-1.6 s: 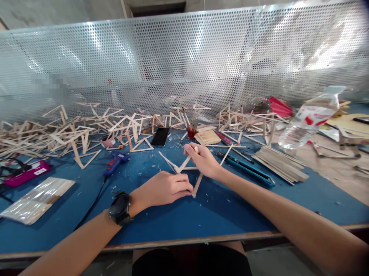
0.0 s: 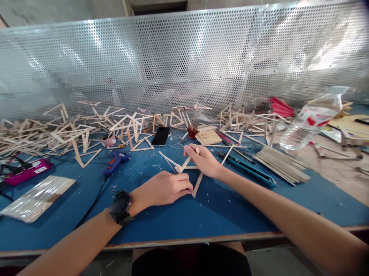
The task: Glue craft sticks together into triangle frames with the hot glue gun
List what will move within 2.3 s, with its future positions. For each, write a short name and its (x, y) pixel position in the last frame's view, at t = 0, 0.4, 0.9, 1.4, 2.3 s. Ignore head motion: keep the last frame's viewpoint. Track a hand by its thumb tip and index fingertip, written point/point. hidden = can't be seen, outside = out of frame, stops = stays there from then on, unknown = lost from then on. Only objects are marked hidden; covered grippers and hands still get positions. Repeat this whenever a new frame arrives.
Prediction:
left hand: (190, 192)/(190, 192) (190, 192)/(190, 193) (191, 190)/(189, 192) (186, 190)/(185, 194) (185, 175)/(182, 185)

